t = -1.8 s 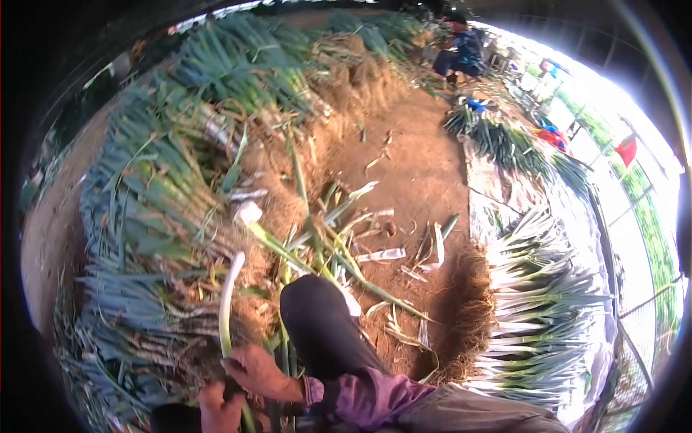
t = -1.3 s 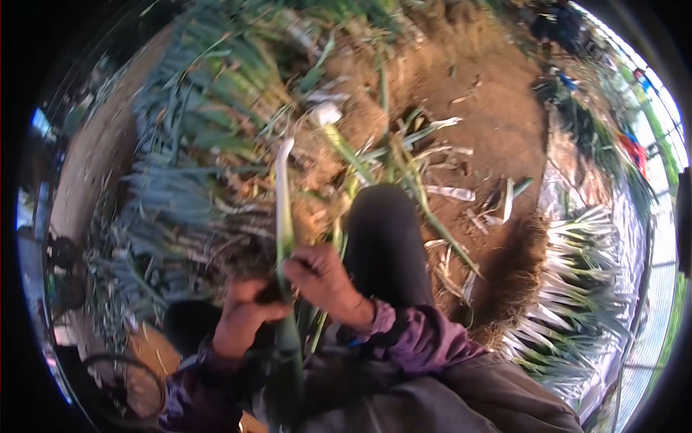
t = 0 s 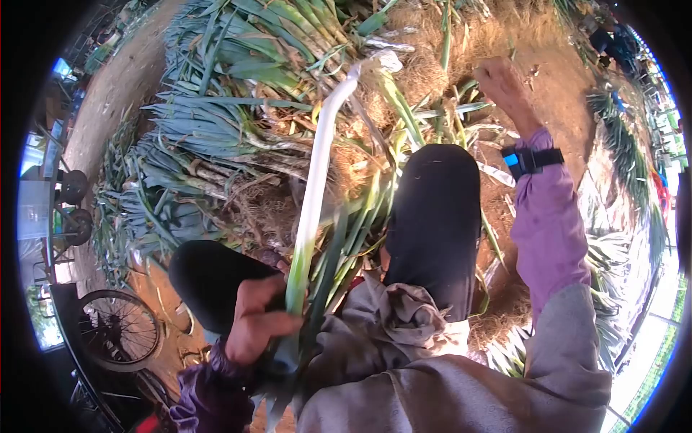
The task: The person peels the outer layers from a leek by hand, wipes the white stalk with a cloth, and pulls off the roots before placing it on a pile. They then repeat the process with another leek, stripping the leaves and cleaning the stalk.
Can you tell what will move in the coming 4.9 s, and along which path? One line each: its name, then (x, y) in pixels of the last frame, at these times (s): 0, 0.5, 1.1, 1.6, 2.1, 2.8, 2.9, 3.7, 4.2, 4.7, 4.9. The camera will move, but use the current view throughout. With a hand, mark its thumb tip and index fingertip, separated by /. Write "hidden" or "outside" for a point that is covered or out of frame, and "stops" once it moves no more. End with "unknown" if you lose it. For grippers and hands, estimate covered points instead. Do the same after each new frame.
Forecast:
leek with long white stalk: (305, 240) (309, 191) (224, 221) (308, 256) (276, 264) (289, 265) (290, 264) (243, 265) (265, 274) (278, 226) (259, 212)
left hand: (297, 324)/(303, 310) (315, 271)/(304, 269) (230, 321)/(247, 296) (284, 340)/(267, 321) (291, 294)/(282, 282) (275, 281)/(257, 266) (273, 282)/(258, 268) (237, 298)/(261, 298) (280, 296)/(277, 293) (166, 325)/(148, 309) (312, 386)/(287, 352)
right hand: (470, 70)/(479, 78) (306, 230)/(329, 231) (437, 127)/(449, 137) (341, 95)/(341, 138) (363, 122)/(364, 132) (342, 114)/(370, 133) (339, 122)/(369, 128) (380, 108)/(382, 78) (372, 122)/(356, 81) (375, 133)/(379, 115) (367, 146)/(375, 122)

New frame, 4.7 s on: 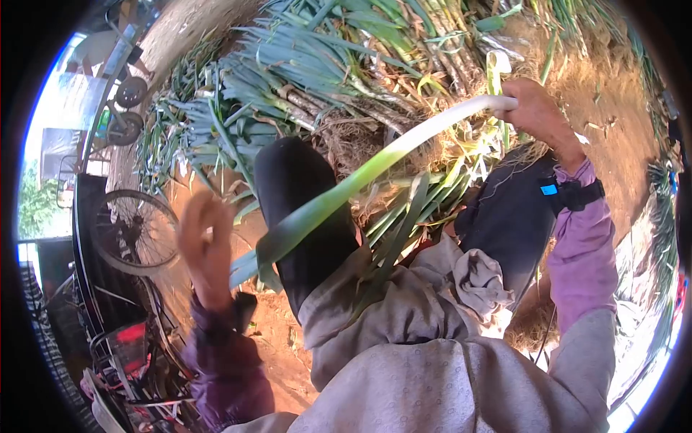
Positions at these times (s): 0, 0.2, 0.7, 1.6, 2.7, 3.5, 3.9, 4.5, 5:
leek with long white stalk: (381, 162) (366, 142) (364, 142) (404, 127) (404, 173) (400, 276) (460, 266) (421, 249) (421, 247)
gray-beige cloth rag: (470, 281) (470, 281) (470, 281) (471, 278) (335, 156) (456, 254) (389, 201) (481, 219) (464, 228)
left hand: (230, 218)/(214, 194) (380, 326)/(372, 280) (290, 210)/(313, 169) (453, 281)/(471, 247) (341, 183)/(334, 155) (455, 340)/(456, 286) (404, 214)/(437, 194) (477, 272)/(487, 266) (469, 245)/(482, 215)
right hand: (499, 113)/(505, 99) (493, 119)/(501, 103) (521, 128)/(528, 131) (594, 156)/(595, 147) (607, 220)/(614, 228) (542, 318)/(561, 291) (556, 279)/(565, 270) (544, 271)/(556, 264) (544, 253)/(549, 248)

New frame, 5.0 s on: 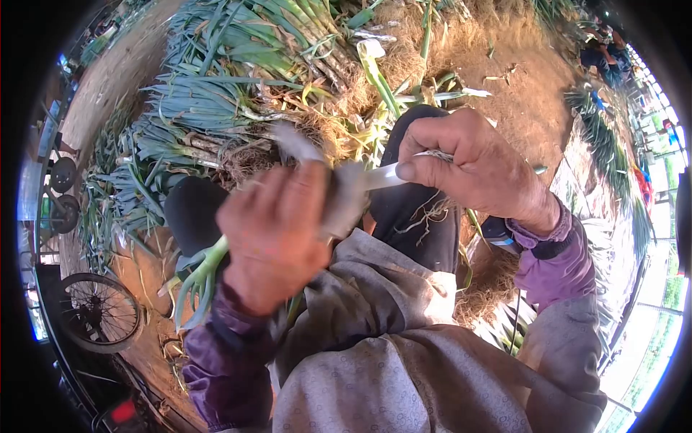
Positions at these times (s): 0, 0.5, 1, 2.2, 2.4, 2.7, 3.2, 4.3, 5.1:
leek with long white stalk: (270, 206) (285, 195) (273, 203) (565, 148) (615, 304) (544, 334) (544, 327) hidden hidden
gray-beige cloth rag: (333, 189) (333, 254) (336, 243) (425, 59) (608, 271) (374, 131) (219, 157) (263, 209) (188, 96)
left hand: (321, 193)/(315, 159) (346, 255)/(343, 243) (295, 205)/(330, 189) (571, 118)/(567, 108) (633, 322)/(655, 305) (479, 167)/(486, 142) (282, 139)/(281, 122) (226, 185)/(243, 163) (158, 232)/(153, 224)
right hand: (403, 170)/(412, 166) (407, 155)/(421, 161) (400, 174)/(414, 173) (489, 260)/(493, 250) (558, 283)/(555, 281) (534, 290)/(533, 291) (527, 288)/(520, 284) (274, 211)/(272, 192) (276, 99)/(289, 96)

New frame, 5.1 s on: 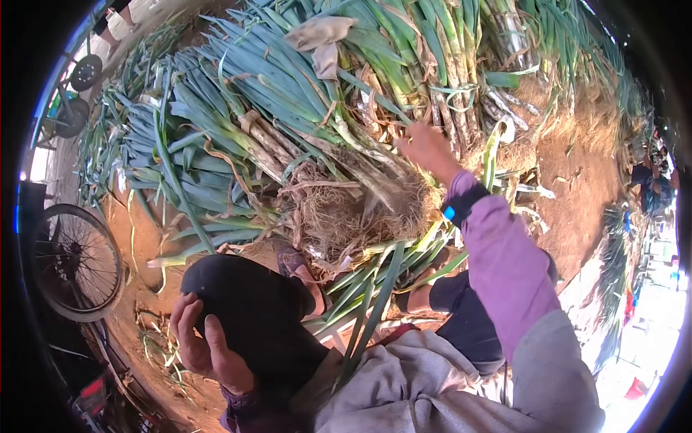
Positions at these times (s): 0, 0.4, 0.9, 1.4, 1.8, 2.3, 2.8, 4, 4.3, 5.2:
leek with curved stalk: (348, 134) (344, 130) (377, 71) (410, 140) (523, 220) (576, 201) (520, 332) (301, 313) (339, 314) (394, 346)
left hand: (209, 319)/(198, 300) (227, 310)/(212, 294) (239, 304)/(227, 290) (273, 302)/(254, 289) (467, 177)/(495, 144) (546, 353)/(548, 355) (479, 403)/(468, 404) (297, 416)/(302, 398) (347, 412)/(348, 390) (374, 399)/(383, 393)
right hand: (396, 144)/(411, 146) (387, 173)/(394, 165) (431, 123)/(436, 130) (477, 169)/(488, 167) (617, 271)/(623, 259) (636, 342)/(608, 330) (563, 386)/(535, 383) (548, 205)/(549, 197) (513, 287)/(495, 244) (491, 304)/(492, 306)

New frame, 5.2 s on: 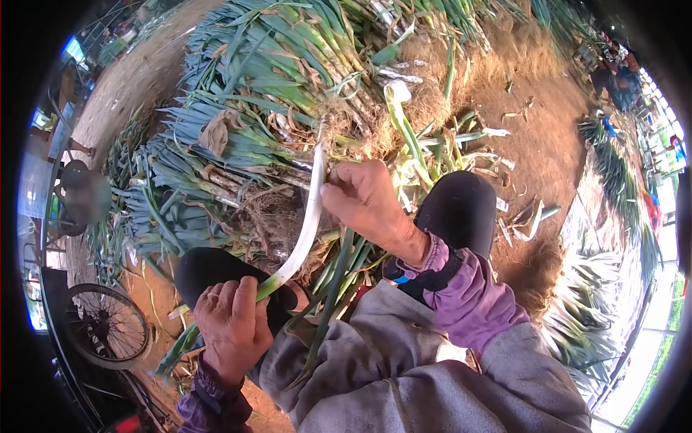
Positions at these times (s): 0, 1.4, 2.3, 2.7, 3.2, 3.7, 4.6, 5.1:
leek with curved stalk: (290, 267) (295, 271) (302, 272) (296, 272) (301, 266) (267, 269) (228, 274) (259, 262)
left hand: (261, 300)/(253, 282) (261, 307)/(254, 282) (270, 306)/(263, 286) (274, 306)/(266, 293) (276, 296)/(269, 281) (238, 314)/(234, 298) (211, 323)/(213, 305) (240, 314)/(243, 299)
right hand: (327, 196)/(340, 202) (333, 182)/(340, 198) (345, 174)/(340, 189) (338, 187)/(336, 204) (339, 184)/(339, 195) (343, 176)/(351, 172) (378, 103)/(380, 107) (284, 155)/(275, 168)

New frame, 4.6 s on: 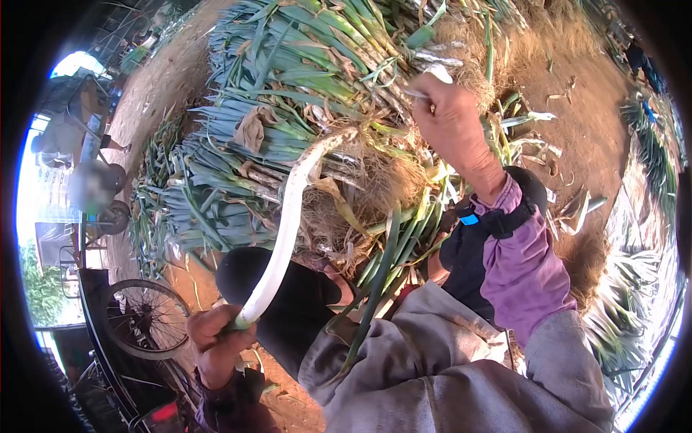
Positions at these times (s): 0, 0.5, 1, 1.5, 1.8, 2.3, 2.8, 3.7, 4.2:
leek with curved stalk: (265, 289) (295, 281) (287, 249) (302, 255) (267, 253) (214, 291) (349, 280) (358, 263) (364, 260)
left hand: (249, 338)/(250, 319) (278, 328)/(281, 311) (304, 275)/(272, 255) (312, 277)/(287, 272) (262, 285)/(251, 293) (227, 312)/(224, 327) (336, 295)/(318, 279) (346, 270)/(325, 255) (352, 270)/(331, 258)
right hand: (417, 99)/(420, 104) (313, 171)/(306, 183) (281, 194)/(304, 213) (304, 177)/(321, 208) (333, 165)/(334, 170) (449, 82)/(443, 75) (384, 200)/(380, 223) (364, 241)/(378, 249) (387, 235)/(392, 243)

